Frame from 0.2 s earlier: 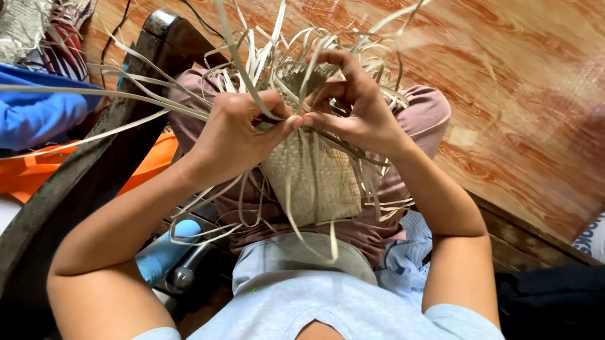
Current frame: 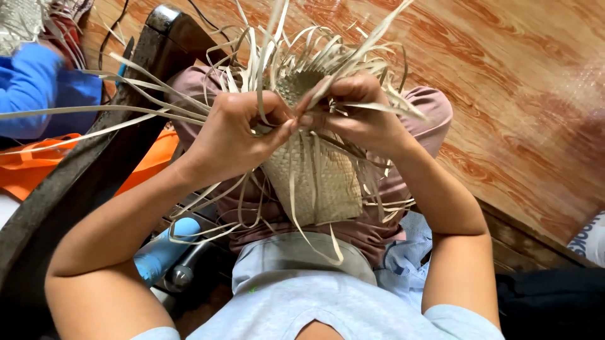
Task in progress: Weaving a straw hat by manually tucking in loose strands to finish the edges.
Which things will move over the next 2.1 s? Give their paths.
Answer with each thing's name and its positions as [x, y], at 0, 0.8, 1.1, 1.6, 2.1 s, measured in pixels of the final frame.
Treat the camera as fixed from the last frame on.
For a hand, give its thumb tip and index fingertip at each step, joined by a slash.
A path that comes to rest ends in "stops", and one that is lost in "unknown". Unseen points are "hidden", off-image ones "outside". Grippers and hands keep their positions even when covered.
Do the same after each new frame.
partly woven straw hat: [310, 146] [302, 140] [301, 138] [299, 139] [296, 142]
right hand: [301, 122]/[303, 110] [276, 161]/[304, 156] [290, 147]/[301, 152] [294, 154]/[298, 152] [308, 157]/[314, 144]

